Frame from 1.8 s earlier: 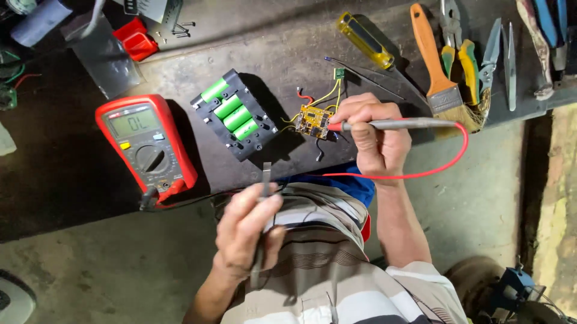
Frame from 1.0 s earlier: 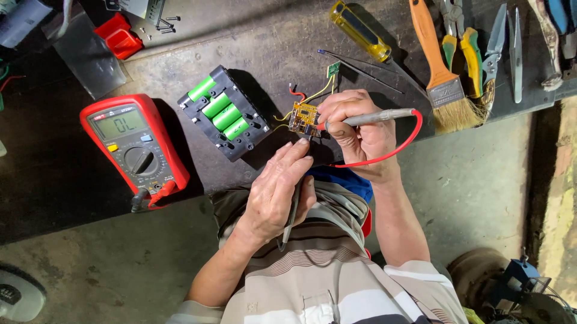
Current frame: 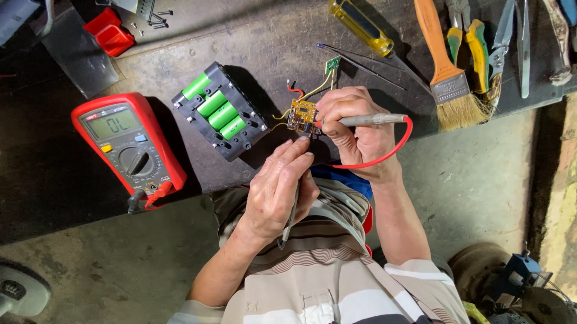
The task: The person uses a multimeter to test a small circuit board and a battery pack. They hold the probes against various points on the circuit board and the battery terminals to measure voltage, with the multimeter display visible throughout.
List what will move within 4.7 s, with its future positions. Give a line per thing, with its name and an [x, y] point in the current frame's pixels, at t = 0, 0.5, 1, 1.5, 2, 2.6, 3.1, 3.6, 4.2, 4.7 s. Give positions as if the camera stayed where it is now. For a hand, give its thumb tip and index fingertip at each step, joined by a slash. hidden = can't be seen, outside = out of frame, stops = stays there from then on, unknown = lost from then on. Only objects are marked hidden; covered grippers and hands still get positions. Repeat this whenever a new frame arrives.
red and grey multimeter probe: [362, 121] [359, 122] [366, 117] [361, 117] [358, 118] [356, 118] [358, 117] [396, 117] [375, 117] [401, 111]
left hand: [308, 171]/[313, 156] [307, 169]/[313, 157] [305, 169]/[309, 156] [305, 169]/[310, 157] [306, 166]/[311, 156] [308, 164]/[313, 156] [308, 158]/[312, 156] [307, 166]/[309, 155] [314, 176]/[304, 146] [315, 171]/[307, 146]
right hand: [323, 122]/[325, 123] [321, 121]/[324, 123] [328, 121]/[328, 122] [322, 119]/[324, 124] [319, 118]/[323, 123] [315, 118]/[321, 123] [315, 118]/[320, 121] [372, 118]/[356, 108] [359, 113]/[347, 101] [391, 111]/[378, 92]

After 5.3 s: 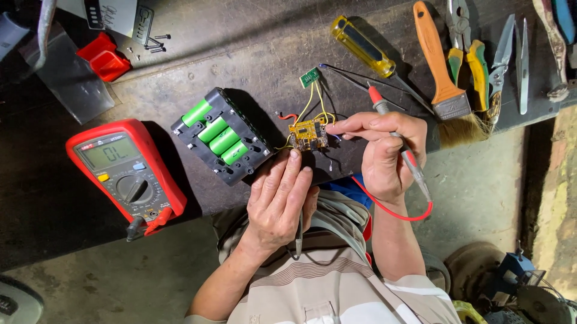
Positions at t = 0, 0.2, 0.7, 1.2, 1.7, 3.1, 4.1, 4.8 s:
red and grey multimeter probe: [398, 140] [408, 141] [410, 136] [410, 133] [409, 132] [407, 131] [406, 129] [377, 141]
right hand: [398, 146]/[359, 127] [419, 151]/[382, 129] [421, 143]/[394, 124] [421, 141]/[396, 122] [422, 138]/[394, 120] [420, 136]/[389, 114] [419, 135]/[392, 112] [333, 147]/[359, 140]

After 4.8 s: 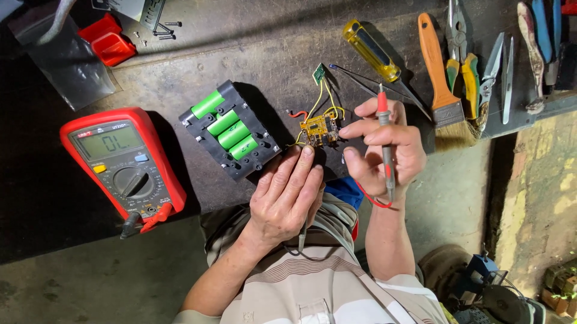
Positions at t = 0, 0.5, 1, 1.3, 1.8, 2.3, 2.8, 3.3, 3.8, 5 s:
small yellow circuit board with wires: [319, 131] [320, 131] [340, 134] [334, 136] [350, 147] [347, 150] [369, 144] stops
red and grey multimeter probe: [386, 142] [364, 142] [391, 132] [384, 139] [396, 147] [404, 149] [417, 137] [422, 147] [412, 139] [410, 144]
black and grey multimeter probe: [306, 214] [302, 219] [315, 219] [309, 238] [308, 275] [300, 255] [330, 258] [311, 183] [303, 171] [305, 183]
left hand: [321, 184]/[321, 169] [317, 189]/[322, 173] [339, 184]/[344, 169] [339, 199]/[345, 178] [345, 243]/[354, 216] [338, 227]/[353, 215] [372, 232]/[369, 221] [348, 153]/[360, 140] [342, 142]/[349, 137] [342, 146]/[345, 142]
right hand: [342, 147]/[368, 140] [332, 139]/[351, 143] [343, 136]/[378, 126] [341, 154]/[369, 136] [352, 153]/[386, 136] [358, 155]/[387, 147] [378, 128]/[405, 130] [392, 134]/[412, 141] [392, 142]/[404, 142] [385, 131]/[402, 145]

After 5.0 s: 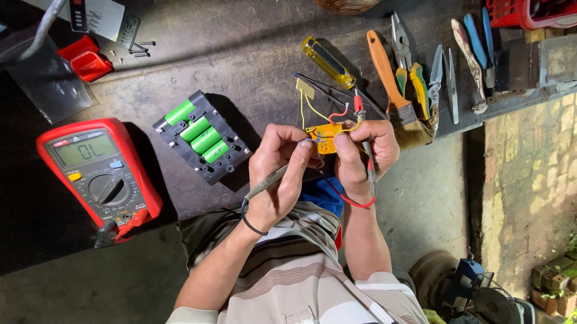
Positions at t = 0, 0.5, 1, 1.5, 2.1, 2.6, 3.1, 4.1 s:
small yellow circuit board with wires: [325, 139] [325, 139] [325, 139] [326, 138] [320, 127] [321, 131] [321, 132] [323, 127]
red and grey multimeter probe: [365, 140] [365, 139] [365, 138] [369, 135] [367, 140] [376, 147] [381, 150] [378, 144]
black and grey multimeter probe: [273, 178] [272, 178] [271, 179] [272, 180] [278, 185] [262, 177] [263, 173] [264, 170]
left hand: [304, 142]/[307, 139] [302, 142]/[307, 138] [300, 142]/[306, 139] [300, 142]/[305, 138] [308, 145]/[310, 118] [299, 144]/[309, 132] [303, 144]/[311, 134] [308, 145]/[315, 135]
right hand: [343, 129]/[359, 141] [344, 129]/[360, 141] [345, 130]/[362, 140] [353, 139]/[366, 136] [321, 141]/[356, 137] [314, 147]/[364, 138] [317, 153]/[376, 145] [329, 146]/[379, 137]

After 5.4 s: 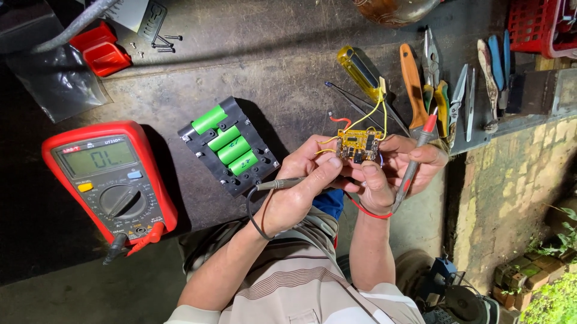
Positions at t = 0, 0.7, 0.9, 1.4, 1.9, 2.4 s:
small yellow circuit board with wires: [358, 146] [358, 146] [357, 145] [357, 145] [348, 140] [331, 142]
red and grey multimeter probe: [415, 162] [413, 162] [414, 162] [412, 161] [403, 156] [404, 178]
black and grey multimeter probe: [288, 183] [288, 183] [287, 183] [287, 184] [293, 226] [339, 290]
left hand: [337, 161]/[350, 150] [337, 159]/[351, 150] [337, 159]/[350, 151] [338, 159]/[352, 150] [331, 194]/[315, 147] [359, 238]/[353, 229]
right hand: [367, 164]/[418, 157] [363, 165]/[414, 158] [358, 165]/[412, 159] [364, 162]/[413, 155] [365, 145]/[398, 138] [371, 159]/[385, 160]

